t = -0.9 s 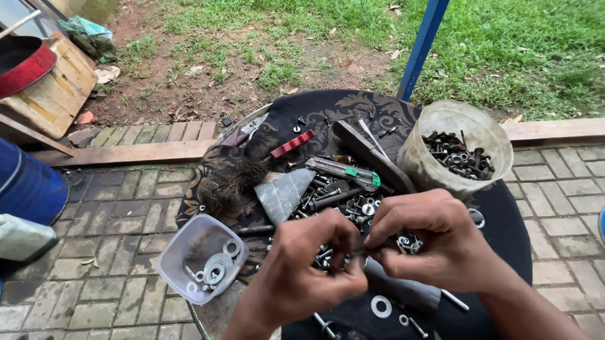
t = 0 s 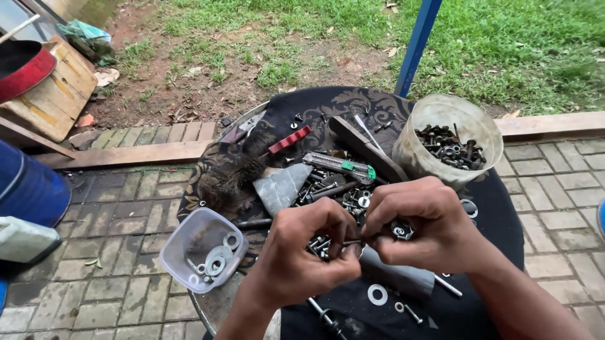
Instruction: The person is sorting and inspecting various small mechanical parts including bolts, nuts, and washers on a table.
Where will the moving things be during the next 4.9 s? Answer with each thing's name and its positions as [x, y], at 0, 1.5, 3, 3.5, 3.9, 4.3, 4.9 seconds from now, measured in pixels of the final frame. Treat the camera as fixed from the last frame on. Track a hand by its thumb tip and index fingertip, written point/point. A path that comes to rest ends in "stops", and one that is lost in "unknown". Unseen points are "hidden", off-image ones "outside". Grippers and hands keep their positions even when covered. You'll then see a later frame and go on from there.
small dark bolt with nut: [355, 242] [354, 242] [359, 237] [368, 235] [365, 240] [364, 245] [363, 247]
left hand: [350, 250]/[343, 241] [349, 250]/[336, 243] [351, 242]/[349, 241] [362, 240]/[362, 240] [356, 249]/[352, 242] [356, 253]/[346, 250] [360, 255]/[344, 253]
right hand: [374, 233]/[366, 237] [367, 233]/[365, 238] [372, 230]/[367, 231] [379, 227]/[373, 229] [372, 233]/[374, 236] [379, 237]/[378, 242] [384, 247]/[385, 253]

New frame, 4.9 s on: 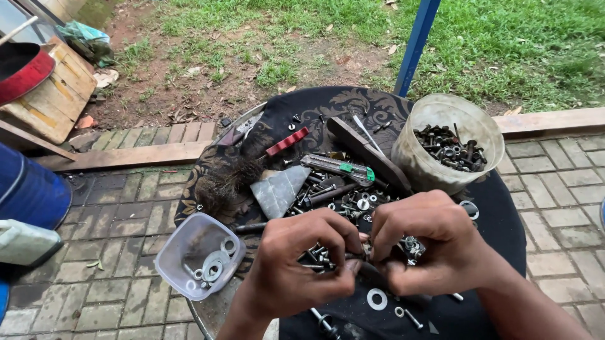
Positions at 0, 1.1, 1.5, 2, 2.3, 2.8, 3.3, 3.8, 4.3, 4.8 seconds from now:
small dark bolt with nut: [360, 255] [360, 241] [366, 245] [363, 244] [363, 247] [363, 256] [360, 260] [363, 252] stops
left hand: [357, 263]/[340, 263] [352, 247]/[335, 257] [360, 249]/[353, 246] [358, 250]/[351, 250] [357, 253]/[349, 255] [359, 264]/[349, 248] [354, 264]/[350, 246] [352, 259]/[347, 238] [356, 256]/[347, 250] [354, 258]/[333, 263]
right hand: [382, 254]/[382, 262] [382, 241]/[382, 245] [377, 248]/[379, 253] [369, 240]/[375, 241] [374, 242]/[376, 246] [377, 249]/[375, 256] [373, 252]/[376, 259] [381, 248]/[380, 251] stops

